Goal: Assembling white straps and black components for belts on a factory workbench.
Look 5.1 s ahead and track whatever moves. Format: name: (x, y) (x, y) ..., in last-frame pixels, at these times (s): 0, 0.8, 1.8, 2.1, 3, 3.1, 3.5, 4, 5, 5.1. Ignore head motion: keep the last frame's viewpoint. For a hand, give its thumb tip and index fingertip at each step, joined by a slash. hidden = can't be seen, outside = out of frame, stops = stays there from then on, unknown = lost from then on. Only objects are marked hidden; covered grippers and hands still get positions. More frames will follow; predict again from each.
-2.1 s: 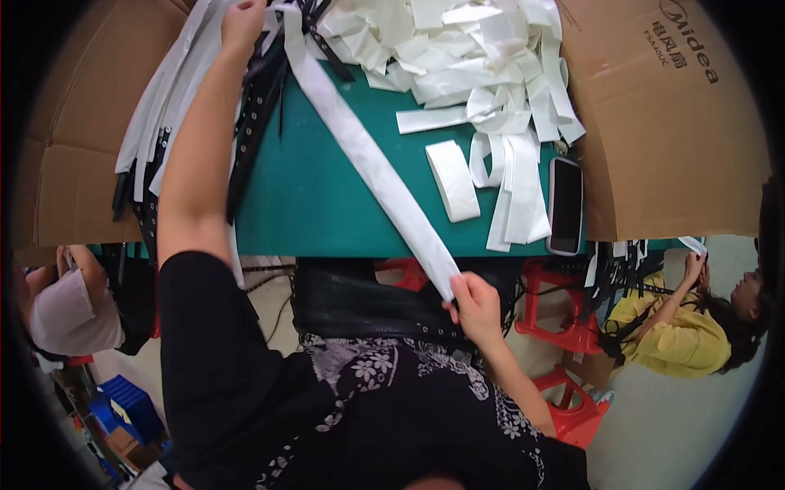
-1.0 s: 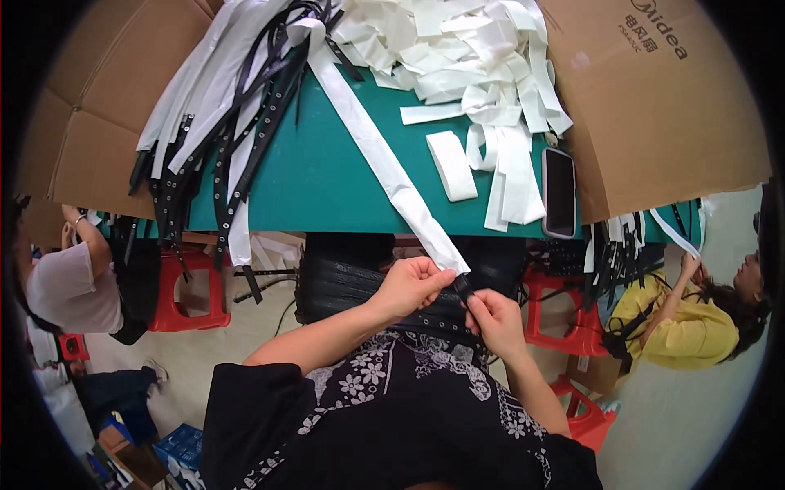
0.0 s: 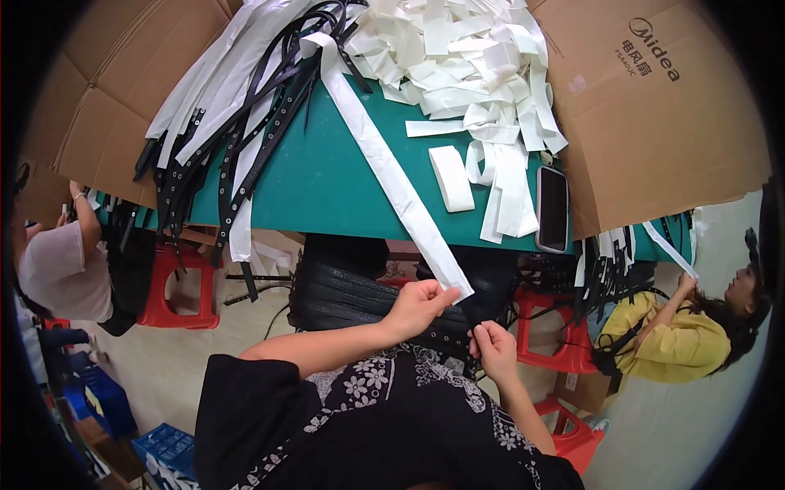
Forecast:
long white sleeve: (386, 169) (398, 195) (400, 202) (399, 200) (393, 192) (396, 194) (408, 203) (408, 162) (334, 64) (334, 70)
black strap with eyelets: (471, 321) hidden (477, 326) (475, 337) hidden hidden hidden hidden (374, 178) (369, 183)
left hand: (458, 291)/(451, 306) (474, 327)/(473, 336) (465, 311)/(459, 324) (465, 321)/(464, 327) (476, 339)/(475, 332) (471, 316)/(474, 310) (467, 273)/(484, 275) (377, 102)/(388, 98) (348, 128)/(330, 151) (359, 149)/(351, 167)
right hand: (476, 327)/(469, 334) (480, 331)/(471, 343) (483, 337)/(481, 349) (479, 341)/(476, 354) (484, 330)/(475, 327) (485, 334)/(480, 338) (496, 349)/(486, 343) (472, 313)/(469, 329) (379, 137)/(356, 167) (375, 137)/(352, 168)

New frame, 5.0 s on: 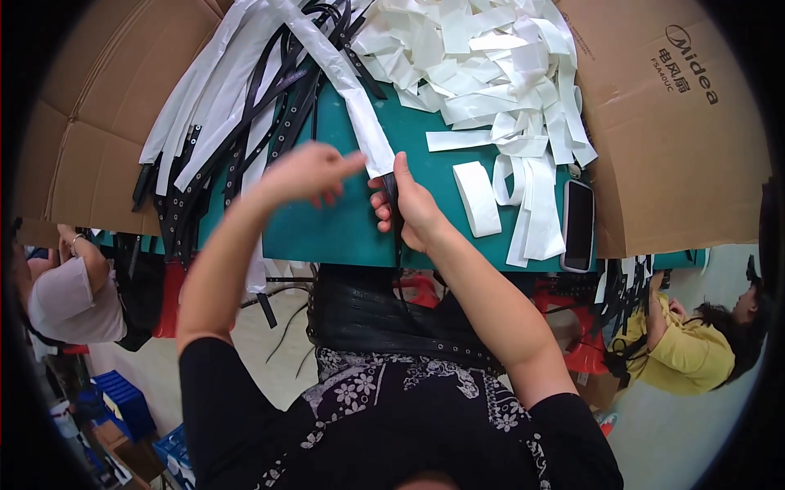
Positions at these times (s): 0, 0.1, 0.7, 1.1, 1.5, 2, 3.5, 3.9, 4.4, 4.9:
long white sleeve: (337, 71) (337, 78) (317, 68) (331, 87) (330, 107) (326, 104) (365, 155) (332, 154) (163, 98) (197, 66)
black strap with eyelets: (391, 202) (386, 209) (414, 235) (428, 250) (420, 271) (412, 260) (455, 305) (332, 154) (162, 98) hidden
left hand: (358, 147)/(339, 171) (373, 170)/(364, 188) (370, 159)/(372, 181) (392, 192)/(394, 215) (392, 202)/(391, 226) (386, 202)/(384, 226) (446, 285)/(442, 304) (407, 314)/(407, 311) (132, 238)/(142, 240) (141, 130)/(133, 125)
right hand: (395, 157)/(370, 190) (391, 158)/(366, 191) (440, 286)/(426, 301) (451, 296)/(437, 302) (414, 246)/(408, 264) (405, 226)/(400, 243) (463, 292)/(442, 284) (402, 254)/(385, 263) outside (272, 31)/(279, 36)

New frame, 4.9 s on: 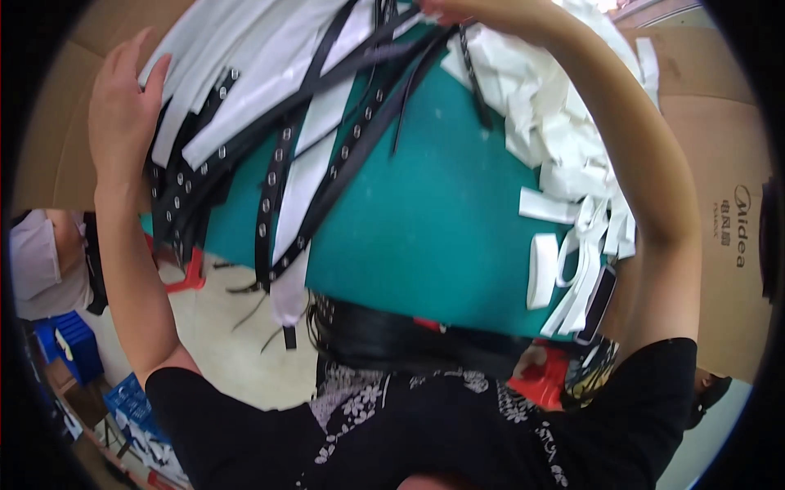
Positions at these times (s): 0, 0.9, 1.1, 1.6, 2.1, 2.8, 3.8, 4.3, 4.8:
long white sleeve: hidden hidden hidden hidden (577, 157) (572, 240) (542, 168) (538, 138) (461, 263)
black strap with eyelets: hidden hidden hidden (641, 322) (589, 338) (563, 272) (588, 203) (586, 271) (529, 289)
left hand: (152, 64)/(140, 51) (403, 402)/(412, 386) (477, 437)/(486, 431) (529, 392)/(533, 386) (569, 174)/(559, 152) (559, 271)/(556, 256) (372, 329)/(387, 307) (528, 206)/(525, 200) (509, 314)/(507, 308)
right hand: outside/(420, 0) (490, 368)/(481, 360) (486, 353)/(443, 374) (633, 336)/(633, 315) (613, 312)/(603, 316) (614, 195)/(592, 198) (639, 39)/(651, 44) (590, 288)/(568, 281) (519, 315)/(511, 317)

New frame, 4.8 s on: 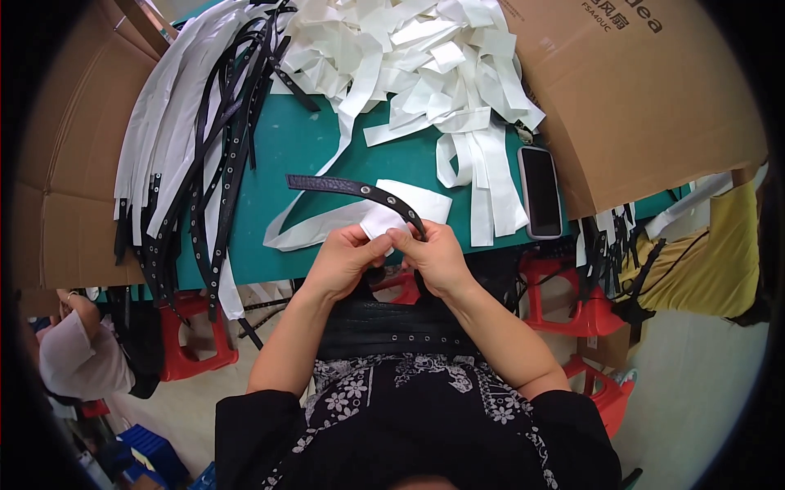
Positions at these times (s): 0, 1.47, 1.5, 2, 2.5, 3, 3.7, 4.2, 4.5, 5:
long white sleeve: (300, 208) (269, 212) (269, 211) (267, 211) (267, 212) (271, 226) (297, 300) (307, 297) (356, 153) (330, 154)
black strap with eyelets: (390, 202) (378, 264) (379, 264) (381, 259) (389, 262) (422, 282) (493, 280) hidden hidden hidden
left hand: (384, 234)/(393, 232) (314, 195)/(330, 194) (314, 195)/(330, 194) (313, 197)/(324, 200) (319, 201)/(326, 208) (389, 250)/(389, 247) (466, 286)/(465, 275) (430, 279)/(412, 223) (232, 77)/(274, 77) (315, 141)/(306, 152)
right hand: (390, 229)/(396, 238) (420, 303)/(411, 305) (420, 303)/(412, 306) (424, 296)/(414, 303) (430, 295)/(421, 304) (441, 303)/(435, 316) (507, 296)/(510, 278) (493, 269)/(491, 268) (490, 275)/(492, 283) (473, 294)/(471, 269)

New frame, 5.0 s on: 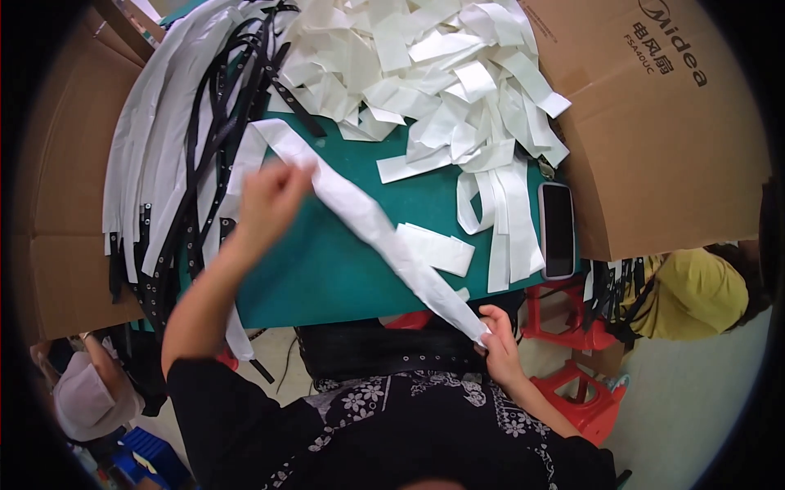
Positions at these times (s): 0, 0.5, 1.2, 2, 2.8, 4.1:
long white sleeve: (337, 194) (281, 241) (313, 228) (335, 247) (344, 219) (256, 183)
black strap with eyelets: hidden hidden (429, 330) (469, 336) hidden (378, 309)
left hand: (320, 184)/(310, 195) (412, 296)/(408, 291) (398, 273)/(386, 256) (446, 287)/(438, 281) (340, 206)/(352, 202) (338, 266)/(353, 266)
right hand: (484, 334)/(483, 308) (445, 341)/(435, 320) (437, 341)/(441, 337) (476, 351)/(476, 311) (486, 329)/(483, 331) (391, 313)/(385, 317)

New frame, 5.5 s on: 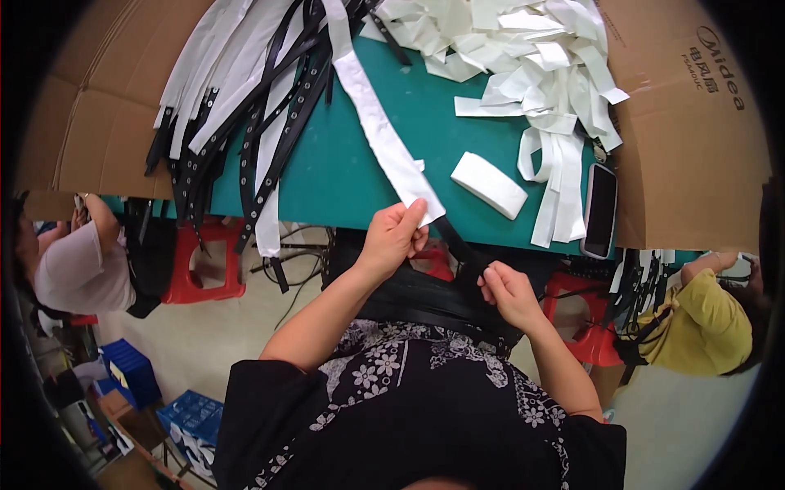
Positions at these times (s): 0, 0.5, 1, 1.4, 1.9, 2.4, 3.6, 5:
long white sleeve: (368, 110) (369, 108) (376, 118) (372, 117) (338, 124) (352, 129) (364, 164) (369, 107)
black strap with eyelets: (461, 250) (458, 245) (478, 240) (465, 252) (456, 244) hidden hidden (479, 279)
left hand: (421, 204)/(423, 229) (414, 199)/(415, 226) (444, 200)/(441, 219) (440, 212)/(435, 225) (428, 206)/(427, 229) (471, 262)/(464, 278) (461, 235)/(461, 230) (470, 210)/(488, 208)
right hand: (483, 271)/(480, 280) (484, 267)/(478, 289) (494, 260)/(486, 283) (480, 269)/(475, 287) (468, 256)/(454, 262) (488, 225)/(468, 221) (487, 284)/(483, 272) (482, 281)/(477, 292)

